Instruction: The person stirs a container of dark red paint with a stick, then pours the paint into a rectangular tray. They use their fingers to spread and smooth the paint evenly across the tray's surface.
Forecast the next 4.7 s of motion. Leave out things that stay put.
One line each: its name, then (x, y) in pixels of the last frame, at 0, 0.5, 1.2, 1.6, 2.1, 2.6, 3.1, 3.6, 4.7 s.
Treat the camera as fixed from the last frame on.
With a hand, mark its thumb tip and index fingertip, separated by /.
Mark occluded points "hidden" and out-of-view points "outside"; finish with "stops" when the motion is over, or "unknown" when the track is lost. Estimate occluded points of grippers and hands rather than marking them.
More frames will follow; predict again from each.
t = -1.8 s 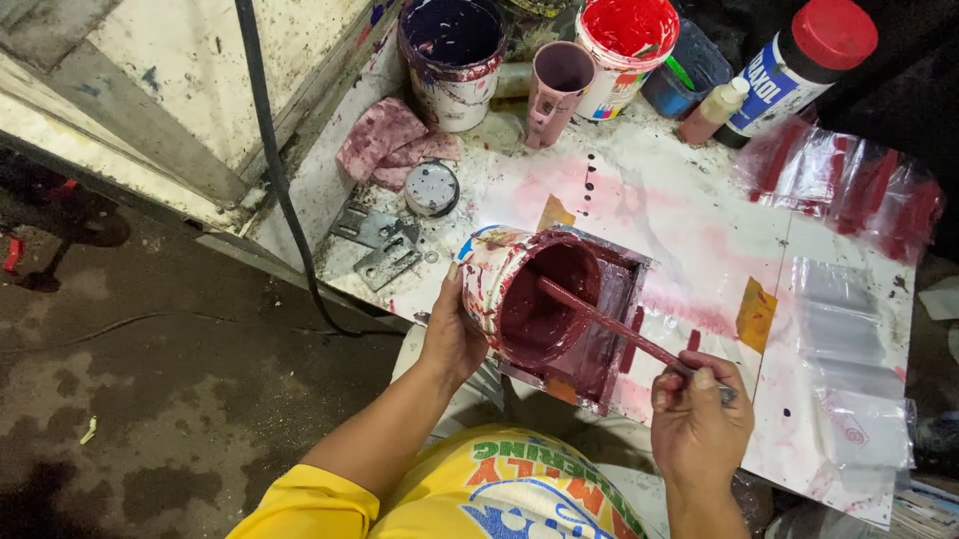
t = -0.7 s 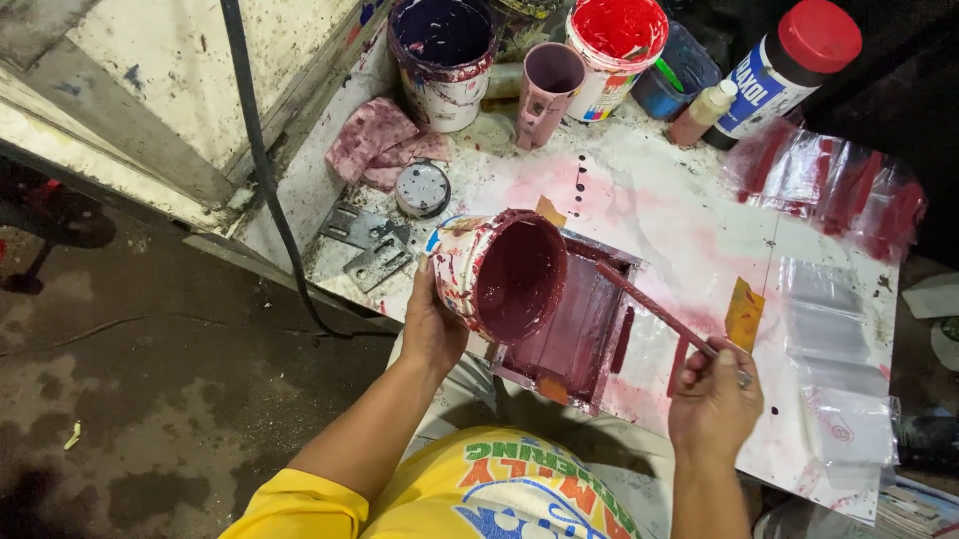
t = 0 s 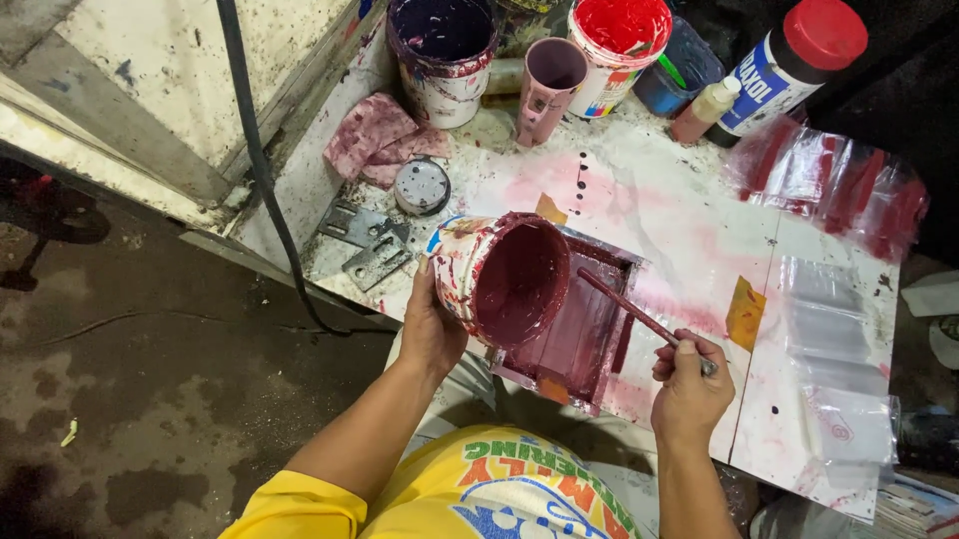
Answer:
white tub of dark red paint: (502, 279) (506, 280) (510, 281) (514, 280) (542, 287) (619, 264) (681, 190) (669, 160) (672, 155)
paint-coated stirring stick: (644, 319) (640, 320) (642, 320) (682, 321) (597, 357) (728, 168) stops
left hand: (429, 261)/(451, 243) (426, 258)/(463, 241) (432, 258)/(469, 242) (441, 260)/(463, 242) (462, 259)/(504, 251) (542, 231)/(576, 232) (608, 171)/(614, 168) (610, 156)/(616, 153) (492, 347)/(494, 314)
right hand: (685, 343)/(679, 338) (678, 342)/(673, 337) (681, 343)/(674, 338) (734, 359)/(732, 355) (609, 391)/(616, 339) (613, 311)/(602, 321) (669, 258)/(687, 230) (673, 218)/(690, 198) (572, 412)/(576, 385)

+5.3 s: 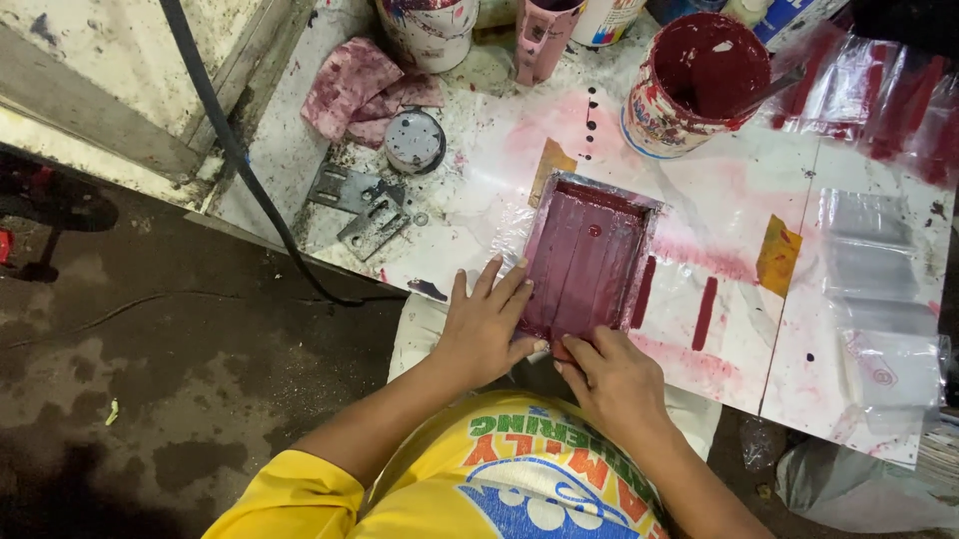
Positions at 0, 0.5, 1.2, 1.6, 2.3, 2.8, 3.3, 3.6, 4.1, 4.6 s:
small orange squeegee: (562, 350) (560, 350) (605, 284) (606, 221) (591, 285) (566, 337) (571, 327) (608, 240) (616, 210) (609, 213)
right hand: (562, 362)/(564, 338) (564, 358)/(565, 347) (624, 282)/(622, 278) (613, 222)/(620, 216) (596, 291)/(601, 282) (575, 336)/(582, 344) (578, 306)/(574, 310) (619, 233)/(624, 224) (619, 214)/(628, 210) (615, 218)/(624, 219)

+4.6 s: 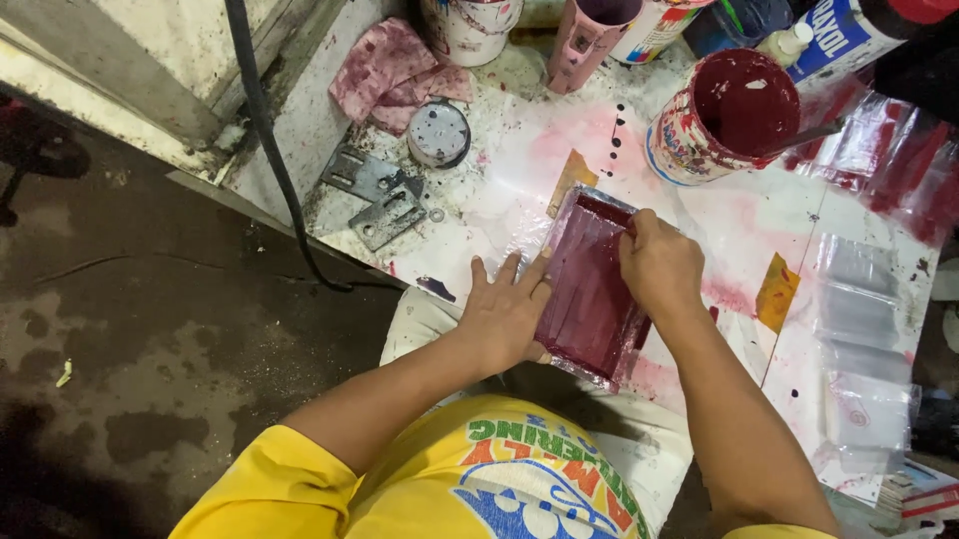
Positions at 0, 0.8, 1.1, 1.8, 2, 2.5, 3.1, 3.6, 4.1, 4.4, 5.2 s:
small orange squeegee: (626, 232) (623, 241) (620, 247) (614, 246) (612, 248) (576, 340) (615, 245) (584, 319) (622, 250) (610, 245) (579, 319)
right hand: (630, 238)/(638, 240) (628, 248)/(634, 238) (627, 248)/(634, 245) (621, 249)/(629, 247) (619, 249)/(626, 249) (585, 341)/(594, 351) (618, 250)/(626, 242) (586, 313)/(597, 322) (625, 254)/(635, 247) (615, 246)/(621, 243) (589, 323)/(592, 332)

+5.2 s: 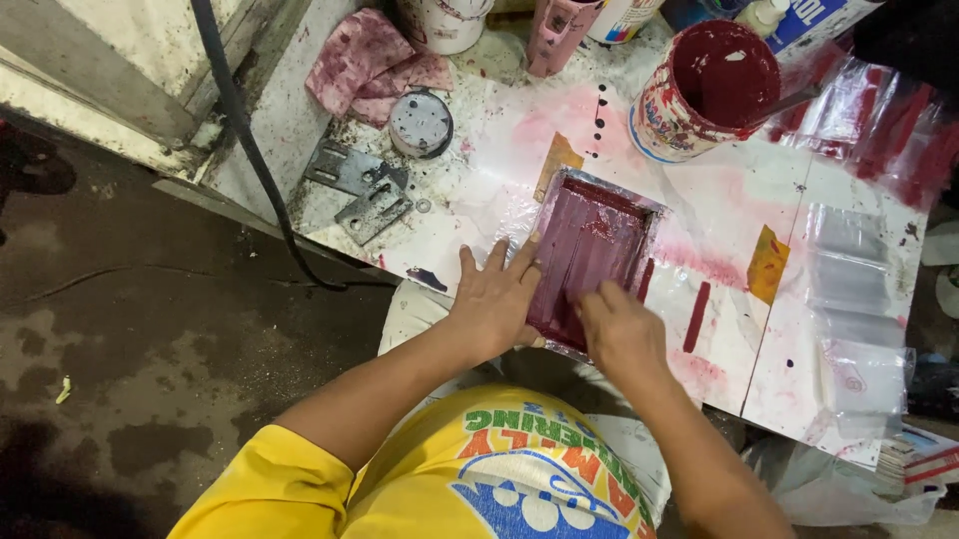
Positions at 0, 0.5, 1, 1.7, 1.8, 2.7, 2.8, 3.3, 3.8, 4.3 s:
small orange squeegee: (572, 302) (602, 266) (599, 230) (570, 317) (568, 315) (605, 224) (602, 225) (568, 323) (605, 260) (596, 228)
right hand: (582, 306)/(586, 314) (606, 267)/(616, 260) (600, 231)/(607, 229) (575, 318)/(583, 325) (574, 317)/(582, 327) (606, 227)/(614, 222) (602, 231)/(611, 225) (576, 327)/(578, 328) (615, 258)/(624, 253) (597, 230)/(606, 222)

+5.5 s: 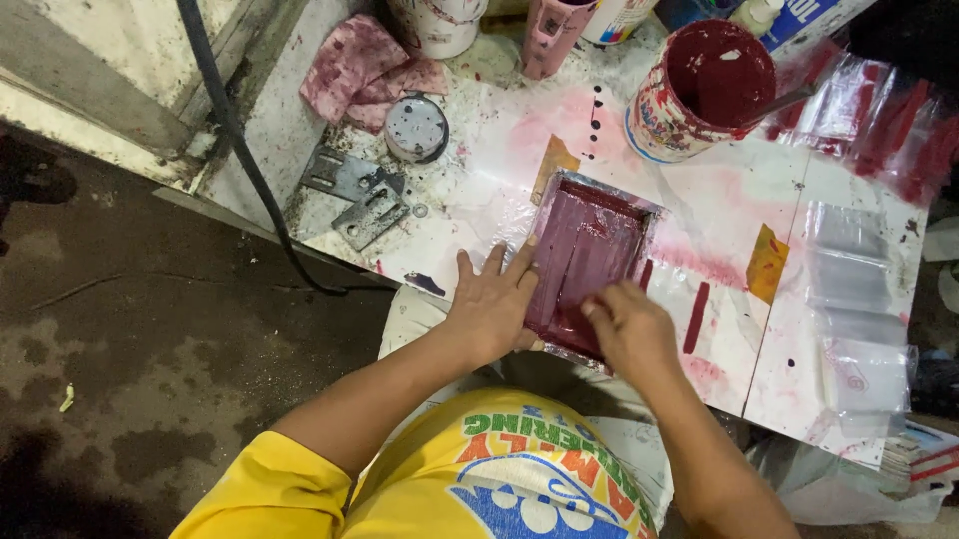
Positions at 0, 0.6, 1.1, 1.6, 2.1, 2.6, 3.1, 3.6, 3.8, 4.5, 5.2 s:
small orange squeegee: (577, 313) (609, 231) (598, 226) (564, 327) (616, 245) (616, 226) (604, 215) (579, 285) (568, 323) (617, 238) (621, 216)
right hand: (585, 313)/(595, 309) (603, 233)/(615, 233) (603, 226)/(608, 222) (572, 332)/(579, 339) (624, 246)/(629, 243) (607, 231)/(618, 234) (607, 220)/(614, 216) (585, 286)/(596, 294) (575, 325)/(586, 338) (627, 238)/(633, 232) (618, 223)/(630, 206)

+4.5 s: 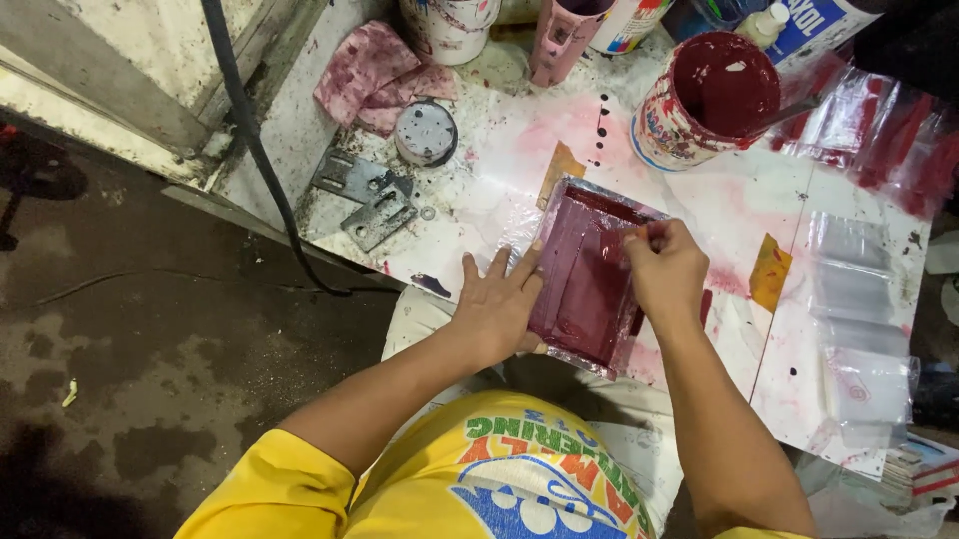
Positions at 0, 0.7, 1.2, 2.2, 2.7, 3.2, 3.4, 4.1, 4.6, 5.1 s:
small orange squeegee: (620, 243) (624, 221) (604, 225) (618, 252) (617, 232) (616, 216) (607, 218) (570, 336) (619, 262) (613, 231)
right hand: (630, 243)/(636, 237) (621, 228)/(634, 212) (608, 229)/(614, 227) (633, 248)/(642, 236) (611, 235)/(626, 225) (620, 220)/(625, 211) (611, 222)/(618, 218) (580, 337)/(589, 351) (625, 263)/(632, 243) (613, 237)/(622, 223)

